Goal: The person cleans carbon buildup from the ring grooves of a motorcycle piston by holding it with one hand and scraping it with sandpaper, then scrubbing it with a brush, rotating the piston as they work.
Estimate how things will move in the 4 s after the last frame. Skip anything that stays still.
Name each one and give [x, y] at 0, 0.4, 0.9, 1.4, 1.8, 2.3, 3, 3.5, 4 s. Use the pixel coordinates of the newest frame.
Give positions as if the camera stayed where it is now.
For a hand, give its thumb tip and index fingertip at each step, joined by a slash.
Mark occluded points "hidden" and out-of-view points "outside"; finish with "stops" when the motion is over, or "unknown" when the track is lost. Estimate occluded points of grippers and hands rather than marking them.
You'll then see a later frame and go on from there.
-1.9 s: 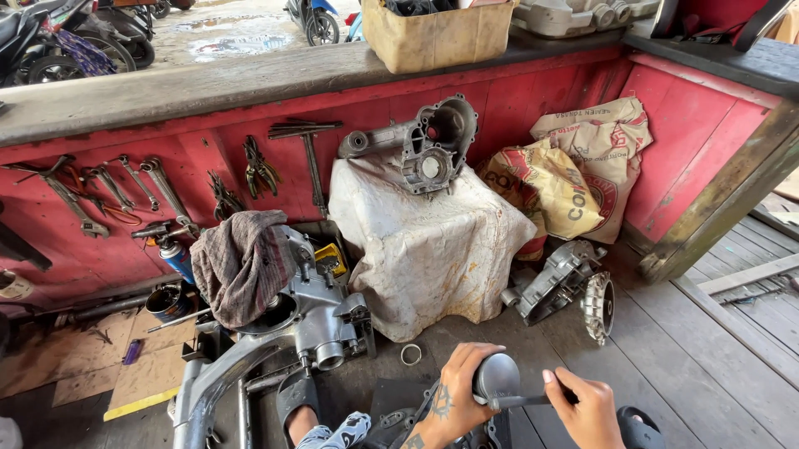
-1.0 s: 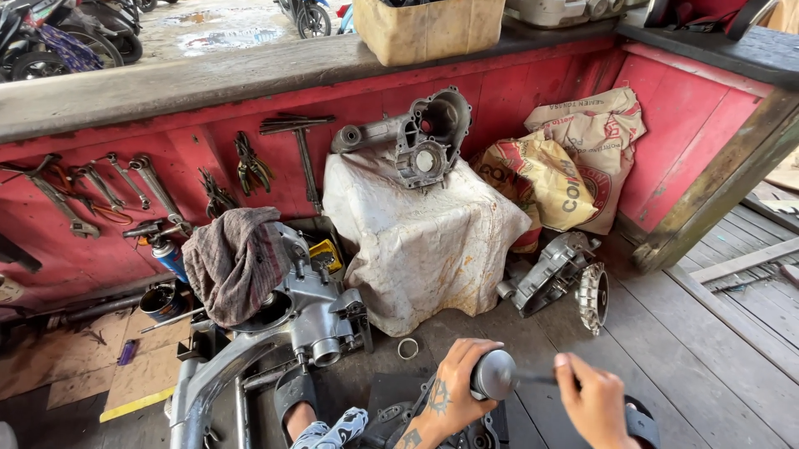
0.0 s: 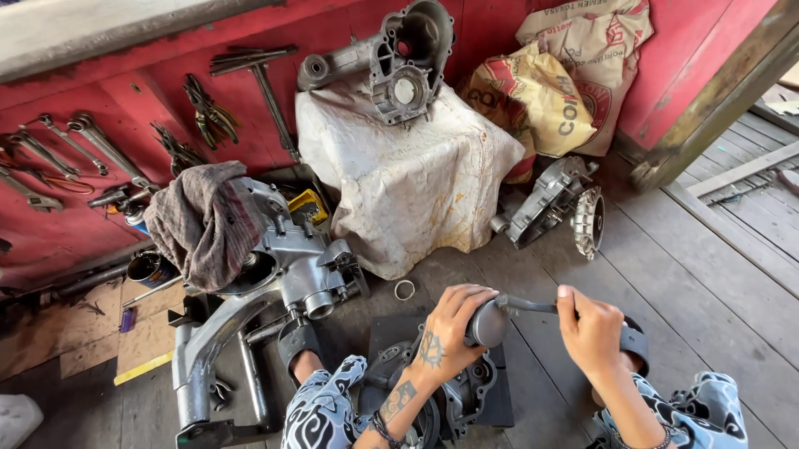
small dark-handled brush: [539, 307] [536, 322] [539, 315] [530, 341] [542, 331] [550, 322] [551, 329] [546, 347] [562, 329]
left hand: [486, 342]/[495, 292] [488, 346]/[492, 289] [482, 344]/[495, 295] [479, 349]/[497, 295] [485, 331]/[507, 303] [489, 325]/[505, 310] [485, 328]/[501, 307] [475, 350]/[504, 312] [509, 372]/[489, 308]
right hand: [567, 289]/[563, 298] [559, 301]/[554, 311] [568, 297]/[564, 312] [549, 316]/[552, 332] [562, 306]/[561, 315] [579, 297]/[591, 338] [578, 305]/[581, 328] [570, 318]/[575, 341] [587, 305]/[585, 327]

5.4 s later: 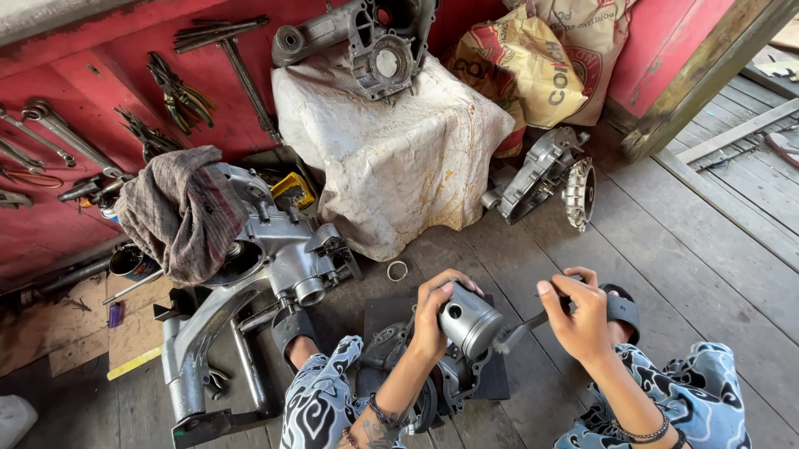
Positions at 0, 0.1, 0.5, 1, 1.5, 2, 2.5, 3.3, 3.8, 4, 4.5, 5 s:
silver metal piston: [469, 322] [469, 321] [473, 319] [474, 296] [471, 294] [472, 291] [470, 295] [474, 299] [479, 291] stops
small dark-handled brush: [534, 322] [536, 314] [538, 301] [531, 292] [534, 277] [516, 299] [531, 286] [524, 305] [540, 284] [528, 299] [545, 286] [543, 292]
left hand: [454, 284]/[475, 292] [453, 283]/[476, 292] [453, 276]/[479, 286] [448, 265]/[493, 280] [444, 264]/[491, 282] [442, 264]/[476, 273] [447, 265]/[486, 275] [451, 274]/[482, 279] [449, 272]/[480, 274] [451, 278]/[468, 265] [466, 298]/[476, 274] [480, 311]/[474, 274]
right hand: [541, 278]/[553, 309] [545, 275]/[545, 305] [549, 263]/[548, 292] [514, 300]/[540, 299] [518, 282]/[541, 285] [497, 310]/[529, 304] [517, 293]/[539, 291] [512, 313]/[533, 306] [527, 289]/[551, 289] [514, 307]/[535, 302] [527, 295]/[554, 292] [529, 301]/[552, 295]

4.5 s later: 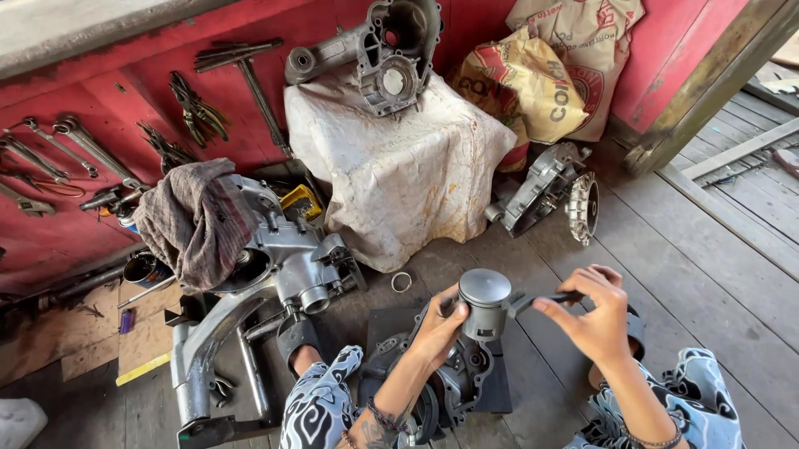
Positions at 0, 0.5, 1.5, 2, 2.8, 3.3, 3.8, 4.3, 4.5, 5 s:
left hand: [469, 308]/[480, 285] [482, 321]/[478, 285] [452, 287]/[483, 285] [479, 312]/[470, 286] [484, 315]/[466, 278] [500, 328]/[469, 280] [489, 315]/[477, 285] [459, 302]/[462, 284] stops

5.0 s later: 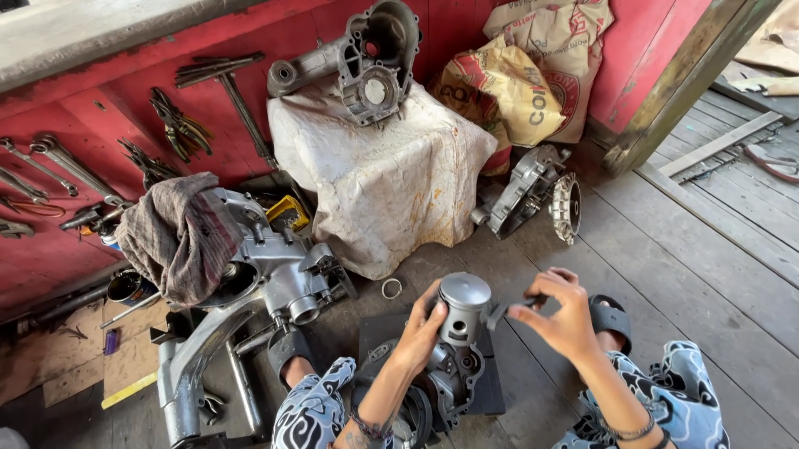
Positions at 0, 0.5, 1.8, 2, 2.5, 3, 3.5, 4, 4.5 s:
left hand: [444, 306]/[446, 283] [429, 303]/[441, 294] [433, 286]/[459, 270] [455, 293]/[452, 278] [438, 290]/[467, 277] [453, 305]/[467, 280] [465, 304]/[464, 274] [440, 289]/[460, 270] [450, 292]/[460, 269]
right hand: [506, 312]/[523, 308] [497, 316]/[525, 308] [502, 297]/[522, 295] [498, 310]/[519, 304] [498, 312]/[521, 303] [510, 300]/[532, 300] [497, 316]/[521, 309] [504, 303]/[526, 297] [504, 306]/[525, 304]

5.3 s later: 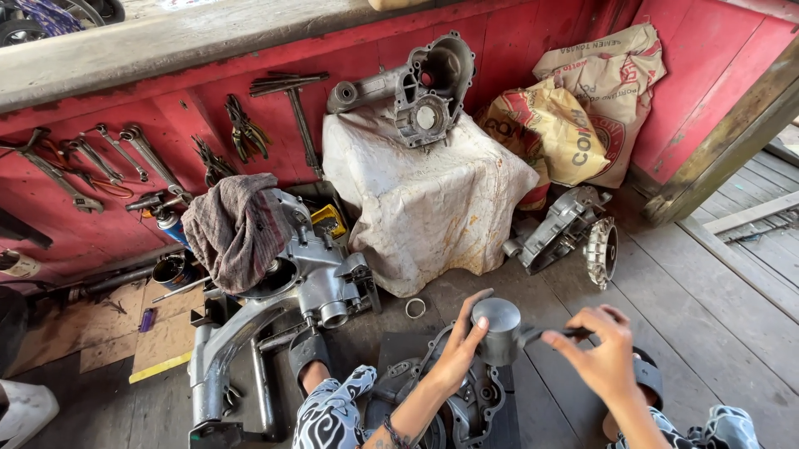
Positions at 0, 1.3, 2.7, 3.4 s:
silver metal piston: [496, 331] [492, 325] [478, 314] [474, 311]
small dark-handled brush: [554, 332] [541, 344] [545, 328] [541, 330]
left hand: [486, 317]/[491, 293] [490, 322]/[487, 294] [482, 314]/[469, 289] [473, 310]/[467, 288]
right hand: [543, 336]/[563, 337] [528, 350]/[553, 346] [525, 332]/[552, 334] [523, 334]/[548, 332]

